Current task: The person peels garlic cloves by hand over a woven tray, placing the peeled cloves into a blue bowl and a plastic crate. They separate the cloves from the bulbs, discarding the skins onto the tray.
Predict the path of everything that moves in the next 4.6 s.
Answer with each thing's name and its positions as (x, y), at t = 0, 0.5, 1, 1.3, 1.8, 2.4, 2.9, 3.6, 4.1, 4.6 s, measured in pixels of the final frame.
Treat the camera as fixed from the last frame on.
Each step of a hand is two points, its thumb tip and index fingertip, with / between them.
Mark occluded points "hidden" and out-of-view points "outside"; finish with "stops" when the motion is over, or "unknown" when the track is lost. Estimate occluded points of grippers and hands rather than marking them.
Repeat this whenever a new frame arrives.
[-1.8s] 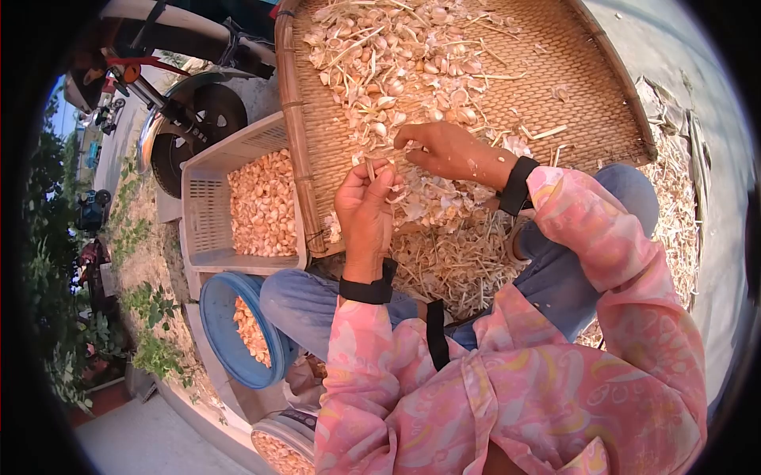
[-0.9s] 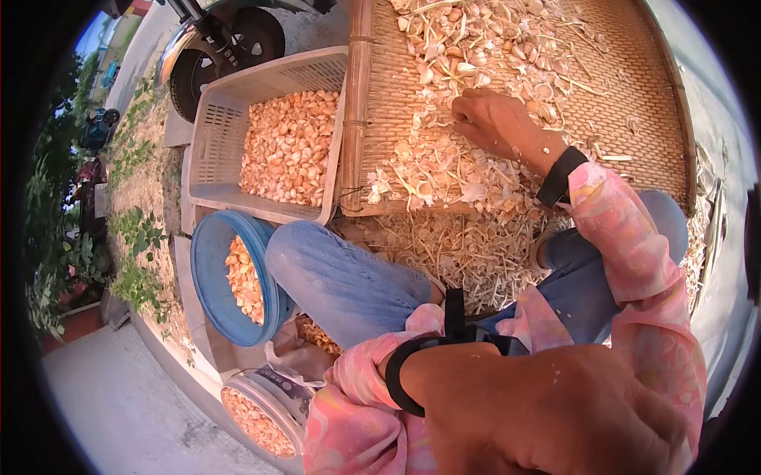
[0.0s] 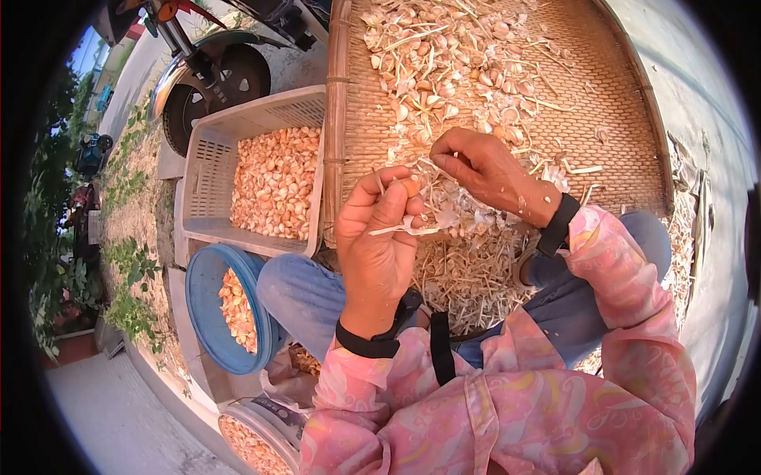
orange-tinted garlic clove: (408, 188) (246, 182) hidden hidden hidden hidden hidden hidden hidden hidden
pale garlic clove: hidden hidden (450, 156) (457, 156) (359, 163) hidden hidden hidden hidden hidden
small garlic clove: hidden hidden hidden hidden (448, 145) (465, 153) hidden hidden hidden hidden
yellowish garlic clove: hidden hidden hidden hidden hidden hidden (491, 153) (479, 159) (373, 165) hidden
tan garlic clove: hidden hidden hidden hidden hidden hidden (510, 133) (510, 133) (510, 133) (489, 135)
left hand: (392, 189)/(396, 166) (255, 184)/(251, 174) (441, 176)/(434, 168) (445, 163)/(453, 157) (352, 169)/(354, 157) (469, 159)/(466, 149) (314, 166)/(306, 156) (474, 164)/(478, 151) (368, 167)/(374, 148) (472, 143)/(469, 132)
right hand: (441, 164)/(441, 158) (481, 151)/(482, 141) (455, 165)/(450, 151) (461, 167)/(460, 154) (469, 176)/(470, 171) (470, 145)/(479, 150) (468, 228)/(474, 224) (482, 161)/(493, 157) (469, 199)/(499, 205) (501, 141)/(501, 126)

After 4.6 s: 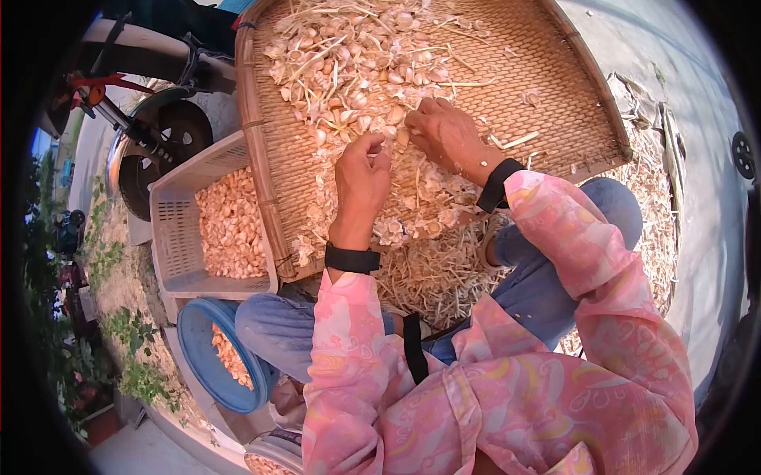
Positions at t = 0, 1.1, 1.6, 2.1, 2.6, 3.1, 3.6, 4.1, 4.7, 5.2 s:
tan garlic clove: (402, 137) (374, 194) hidden hidden hidden hidden hidden hidden hidden hidden
pale garlic clove: hidden hidden hidden (372, 160) (302, 191) hidden hidden hidden hidden hidden
cream garlic clove: hidden hidden hidden hidden hidden (405, 141) (382, 163) (361, 172) (356, 187) hidden
left hand: (385, 151)/(381, 139) (351, 166)/(381, 162) (224, 217)/(223, 208) (369, 169)/(370, 163) (295, 195)/(297, 178) (356, 162)/(354, 152) (376, 162)/(380, 158) (344, 168)/(351, 162) (341, 176)/(349, 176) (196, 337)/(201, 332)
right hand: (418, 138)/(414, 123) (369, 152)/(352, 142) (385, 169)/(377, 154) (375, 167)/(385, 158) (391, 208)/(386, 198) (414, 143)/(406, 135) (389, 170)/(391, 158) (374, 158)/(379, 162) (387, 160)/(399, 164) (344, 180)/(366, 189)

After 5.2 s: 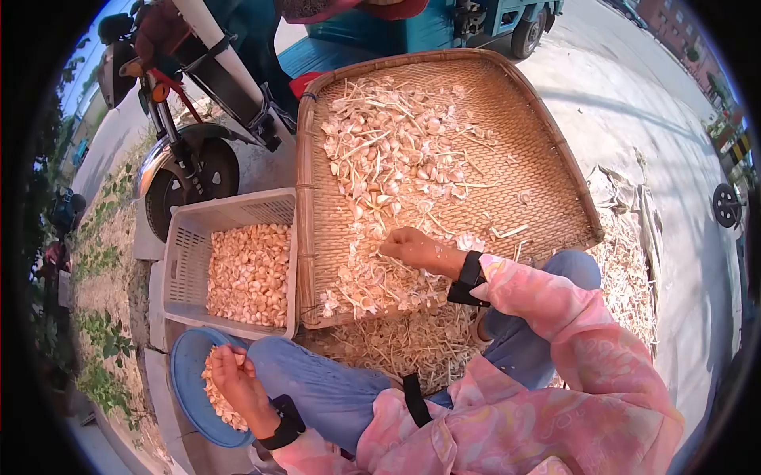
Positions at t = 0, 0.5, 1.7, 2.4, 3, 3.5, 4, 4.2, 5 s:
bunch of garlic cloves and stalks: (383, 128) (383, 128) (398, 152) (386, 200) stops
left hand: (225, 348)/(231, 346) (239, 395)/(228, 389) (405, 165)/(388, 145) (408, 312)/(406, 286) (403, 250)/(401, 248) (400, 254)/(396, 249) (402, 261)/(399, 264) stops
right hand: (382, 248)/(399, 257) (397, 177)/(404, 155) (406, 167)/(411, 159) (442, 294)/(420, 267) (410, 260)/(405, 243) (404, 262)/(398, 247) (403, 268)/(398, 257) stops

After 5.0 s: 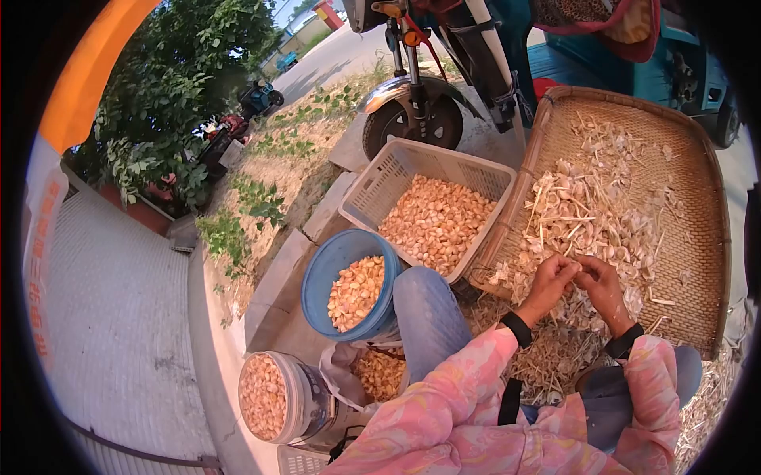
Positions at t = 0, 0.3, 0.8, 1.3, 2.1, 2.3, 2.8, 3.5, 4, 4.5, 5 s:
ivory garlic clove: (577, 265) (575, 263) (574, 279) (568, 274) (528, 271) (434, 220) hidden hidden hidden hidden hidden
white garlic clove: hidden hidden hidden hidden hidden hidden hidden (546, 262) (572, 282) (568, 270) (605, 380)
clump of loose garlic skins: hidden hidden hidden (577, 308) (577, 308) (537, 290) (547, 312) hidden hidden hidden hidden
left hand: (576, 265)/(575, 269) (573, 264)/(575, 264) (579, 285)/(579, 280) (564, 276)/(568, 272) (522, 263)/(525, 265) (435, 214)/(437, 211) (559, 267)/(559, 259) (542, 268)/(546, 250) (559, 283)/(571, 274) (569, 277)/(571, 270) (589, 369)/(605, 358)
right hand: (577, 273)/(575, 262) (576, 270)/(575, 259) (583, 271)/(584, 276) (572, 280)/(572, 277) (554, 291)/(552, 280) (557, 306)/(550, 286) (555, 329)/(555, 324) (562, 308)/(566, 305) (560, 316)/(563, 308) (567, 313)/(571, 305) (571, 276)/(567, 253)

